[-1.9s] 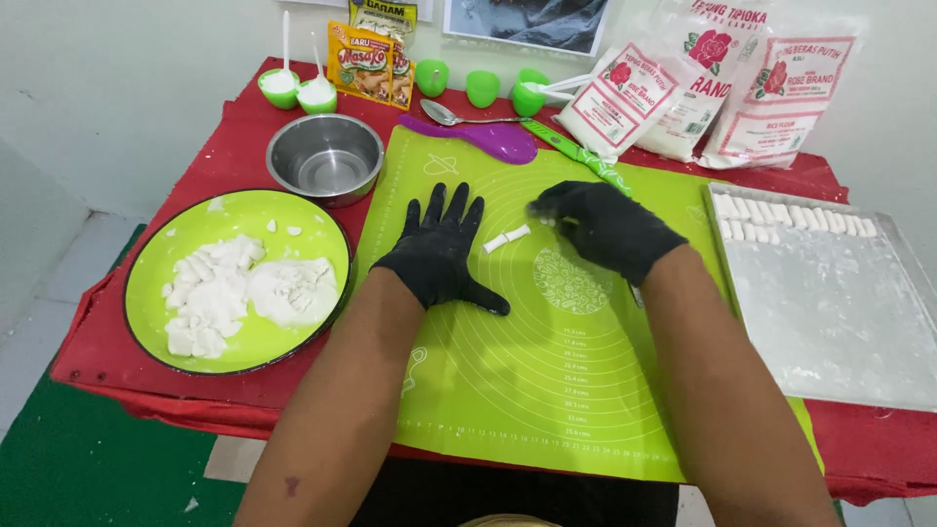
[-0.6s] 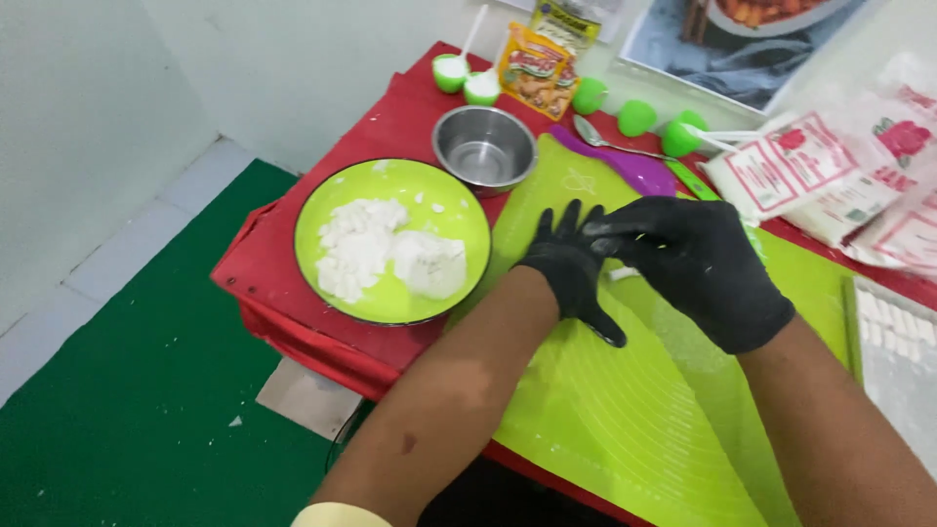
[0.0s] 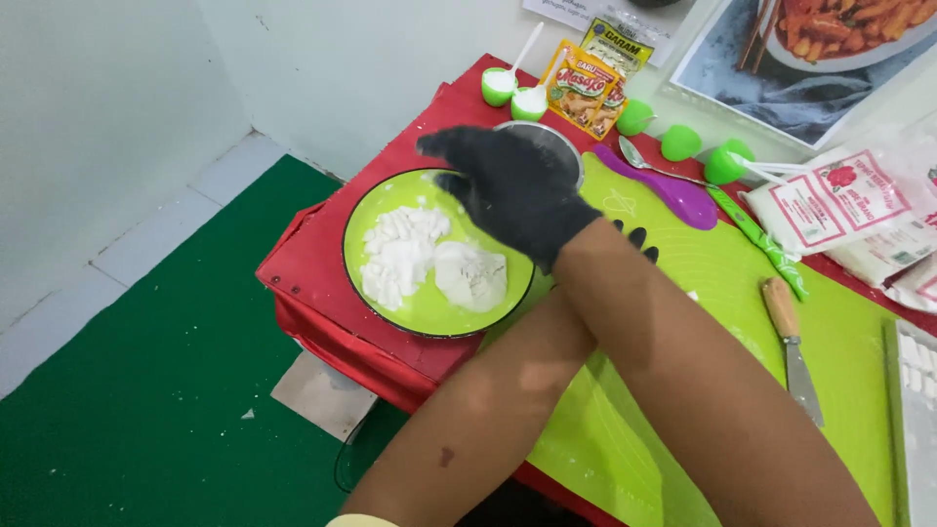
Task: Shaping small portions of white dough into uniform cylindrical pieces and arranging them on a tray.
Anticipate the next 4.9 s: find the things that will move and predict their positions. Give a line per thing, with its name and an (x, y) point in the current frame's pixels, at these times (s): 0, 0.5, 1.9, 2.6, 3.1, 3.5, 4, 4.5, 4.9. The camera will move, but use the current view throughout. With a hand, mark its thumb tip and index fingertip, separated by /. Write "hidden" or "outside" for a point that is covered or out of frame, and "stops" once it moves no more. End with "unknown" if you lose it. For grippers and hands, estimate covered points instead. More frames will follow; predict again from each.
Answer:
metal scraper with wooden handle: (792, 346) (792, 346) outside (920, 347) (891, 340) (853, 327) (867, 331) stops
left hand: (607, 351)/(612, 238) (644, 379)/(651, 260) (649, 303)/(651, 276) (654, 371)/(651, 263) stops
right hand: (443, 177)/(426, 147) (766, 278)/(771, 241) (896, 292)/(888, 308) (788, 271)/(794, 254) (778, 268)/(786, 256) (749, 256)/(760, 254) (737, 251)/(749, 266) stops

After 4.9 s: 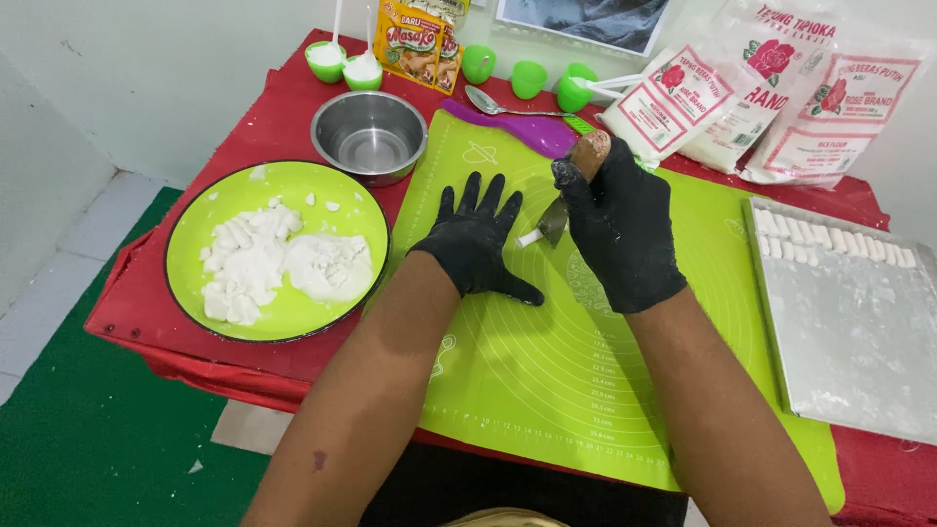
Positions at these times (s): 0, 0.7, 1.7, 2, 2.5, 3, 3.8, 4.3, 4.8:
metal scraper with wooden handle: (564, 198) (568, 196) (560, 202) (561, 202) (560, 202) (582, 192) (662, 191) (645, 188) (636, 186)
left hand: (540, 301)/(521, 194) (540, 301)/(521, 194) (538, 293)/(522, 194) (538, 292)/(522, 194) (536, 292)/(522, 194) (540, 293)/(522, 195) (567, 225)/(555, 223) (565, 232)/(556, 233) (561, 228)/(554, 234)
right hand: (565, 160)/(578, 168) (571, 159)/(584, 170) (566, 168)/(572, 177) (567, 167)/(575, 173) (565, 168)/(573, 171) (599, 153)/(601, 160) (689, 152)/(699, 152) (670, 154)/(678, 156) (653, 152)/(665, 154)

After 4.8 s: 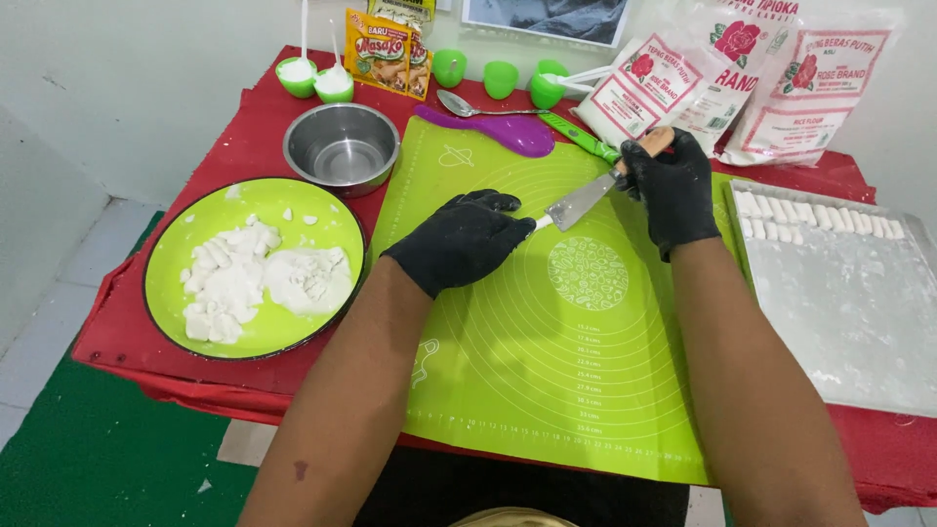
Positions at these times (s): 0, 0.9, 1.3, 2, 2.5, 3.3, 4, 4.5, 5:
metal scraper with wooden handle: (612, 176) (607, 176) (614, 174) (618, 196) stops
right hand: (625, 140)/(638, 142) (616, 138)/(635, 134) (621, 134)/(643, 133) (628, 165)/(643, 176) (628, 161)/(643, 167) stops

